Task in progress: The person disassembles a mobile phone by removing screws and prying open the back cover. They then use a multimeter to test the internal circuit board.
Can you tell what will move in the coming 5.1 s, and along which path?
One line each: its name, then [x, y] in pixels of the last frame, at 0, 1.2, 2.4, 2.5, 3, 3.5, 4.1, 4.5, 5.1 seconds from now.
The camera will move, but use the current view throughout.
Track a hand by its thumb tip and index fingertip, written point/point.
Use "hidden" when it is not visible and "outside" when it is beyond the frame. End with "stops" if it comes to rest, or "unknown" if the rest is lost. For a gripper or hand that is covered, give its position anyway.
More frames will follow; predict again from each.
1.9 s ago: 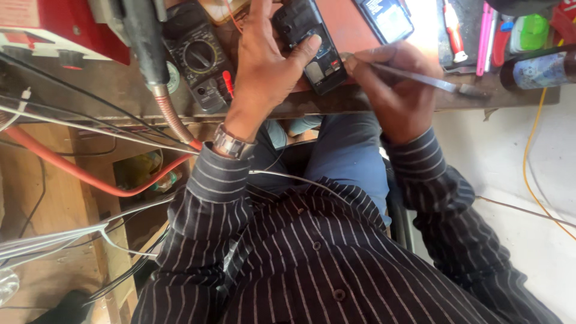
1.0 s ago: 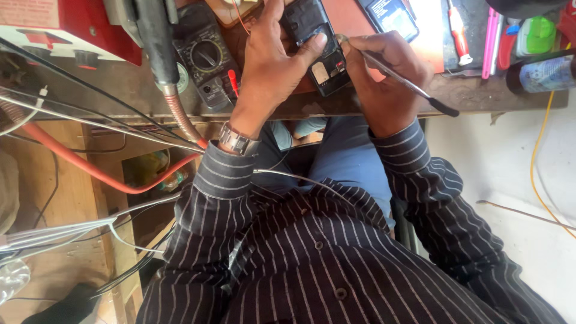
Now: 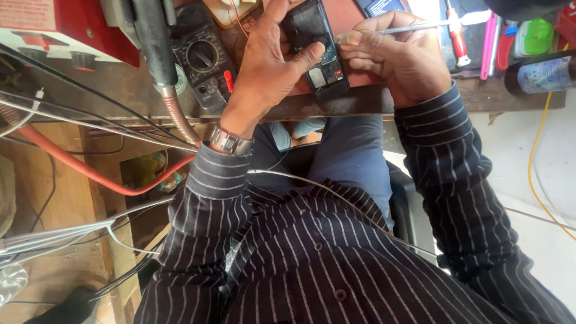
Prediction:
phone body with blue circuit board: [316, 50] [307, 37] [305, 49] [306, 51] [308, 59] [309, 66] [312, 62] stops
black plastic phone inner frame: [315, 46] [304, 35] [303, 48] [303, 51] [315, 56] [316, 62] [318, 58] stops
metal pry tool: [414, 28] [378, 107] [421, 73] [416, 75] [417, 78] [409, 72] [411, 47] [424, 50] [419, 32]
left hand: [326, 48]/outside [312, 32]/outside [306, 41]/[269, 15] [303, 51]/[281, 24] [320, 66]/[306, 35] [323, 85]/[306, 43] [326, 82]/[309, 43] stops
right hand: [363, 32]/[363, 30] [355, 73]/[359, 69] [367, 51]/[374, 49] [365, 51]/[372, 51] [366, 53]/[371, 54] [361, 51]/[362, 49] [359, 43]/[360, 42] [366, 48]/[369, 45] [379, 43]/[373, 37]

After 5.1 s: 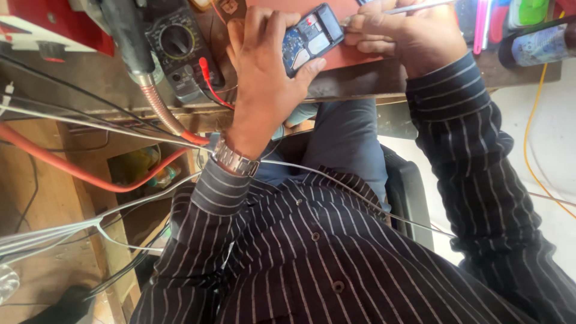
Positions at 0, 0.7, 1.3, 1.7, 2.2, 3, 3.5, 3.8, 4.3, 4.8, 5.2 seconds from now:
phone body with blue circuit board: [301, 42] [302, 48] [301, 52] [301, 53] [300, 50] [307, 35] [311, 31] [311, 32] [313, 33] [312, 30] [312, 27]
black plastic phone inner frame: [308, 39] [308, 45] [307, 50] [307, 49] [307, 47] [312, 33] [316, 30] [317, 31] [318, 32] [317, 29] [317, 26]
metal pry tool: [409, 8] [408, 63] [386, 82] [387, 69] [414, 13] [416, 60] [418, 37] [419, 22] [387, 95] [421, 58] [429, 43]
left hand: [318, 64]/[295, 22] [317, 70]/[298, 25] [316, 77]/[303, 26] [317, 75]/[304, 24] [317, 72]/[304, 22] [315, 71]/[303, 6] [313, 59]/[307, 9] [313, 64]/[306, 10] [316, 61]/[309, 11] stops
right hand: [368, 21]/[362, 16] [356, 36]/[360, 36] [353, 45]/[357, 45] [344, 30]/[351, 32] [365, 27]/[362, 21] [357, 49]/[357, 43] [355, 47]/[358, 37] [356, 45]/[358, 38] [354, 59]/[351, 54] [378, 45]/[378, 39] [365, 42]/[367, 38]

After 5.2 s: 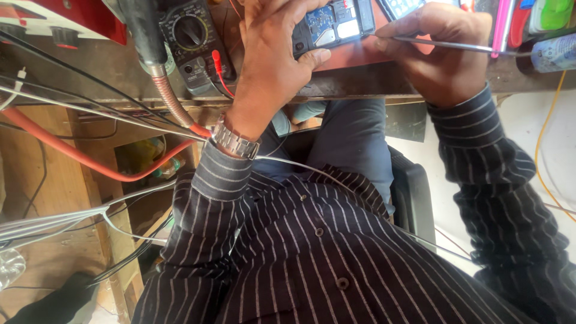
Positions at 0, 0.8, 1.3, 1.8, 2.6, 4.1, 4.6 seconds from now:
black plastic phone inner frame: [330, 22] [332, 25] [332, 26] [331, 22] [332, 21] [339, 18] [344, 16]
metal pry tool: [445, 44] [453, 28] [439, 38] [390, 100] [441, 22] [383, 94] [388, 91]
left hand: [326, 55]/[322, 3] [326, 58]/[328, 0] [327, 57]/[330, 1] [330, 52]/outside [326, 49]/outside [324, 48]/outside [321, 43]/outside
right hand: [379, 41]/[382, 36] [385, 41]/[387, 32] [380, 43]/[387, 40] [383, 62]/[368, 46] [379, 37]/[381, 29] [377, 63]/[368, 48] [369, 55]/[367, 47]

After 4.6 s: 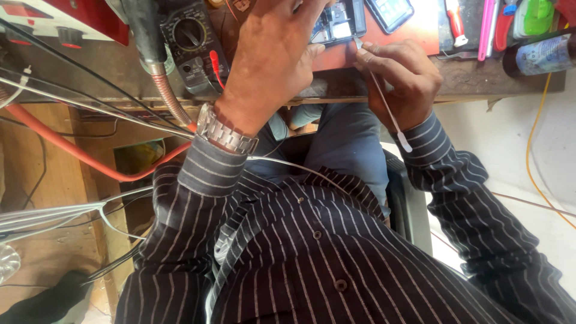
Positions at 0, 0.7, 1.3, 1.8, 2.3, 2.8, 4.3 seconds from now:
black plastic phone inner frame: [337, 22] [335, 13] [330, 30] [321, 18] [298, 27] [309, 28] [356, 10]
metal pry tool: [382, 95] [462, 64] [432, 75] [441, 19] hidden hidden hidden
phone back cover with battery: [390, 12] [390, 12] [390, 12] [390, 12] [387, 6] [393, 6] [400, 19]
left hand: [317, 48]/outside [330, 35]/outside [315, 57]/[316, 2] [301, 23]/[293, 10] [281, 23]/[283, 16] [299, 17]/[293, 5] outside/[373, 1]
right hand: [363, 61]/[361, 52] [414, 41]/[419, 33] [417, 75]/[432, 58] [441, 35]/[441, 26] [396, 28]/[417, 3] [400, 32]/[430, 9] [406, 55]/[456, 36]

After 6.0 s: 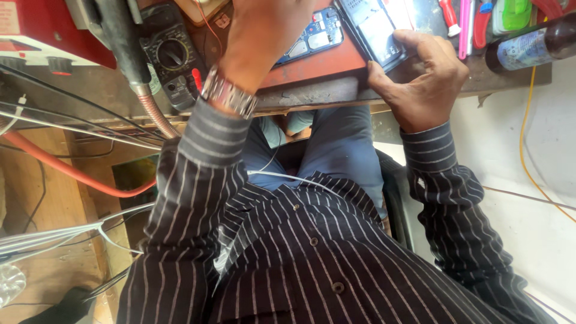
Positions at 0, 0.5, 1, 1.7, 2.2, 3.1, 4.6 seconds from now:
black plastic phone inner frame: [355, 38] [373, 25] stops
phone back cover with battery: [376, 29] [392, 20] stops
right hand: [377, 67]/[399, 39] [386, 49]/[409, 25] [325, 83]/[344, 50] [318, 76]/[333, 55] [324, 76]/[335, 54] [322, 80]/[332, 59] [342, 55]/[345, 53]

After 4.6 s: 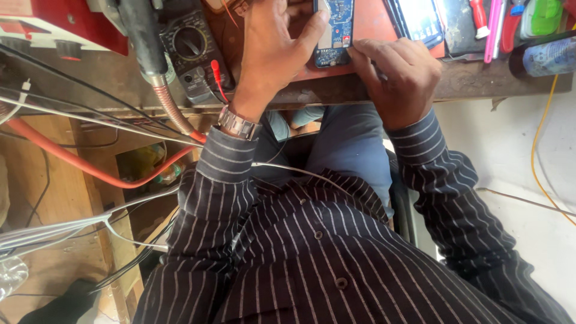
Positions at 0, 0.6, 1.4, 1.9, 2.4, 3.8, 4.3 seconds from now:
left hand: [332, 5]/outside [335, 2]/outside [328, 9]/outside [329, 9]/outside [319, 12]/[303, 3] [324, 8]/outside unknown
right hand: [358, 50]/[363, 48] [356, 50]/[362, 49] [350, 58]/[348, 39] [349, 62]/[346, 36] [367, 58]/[369, 52] unknown

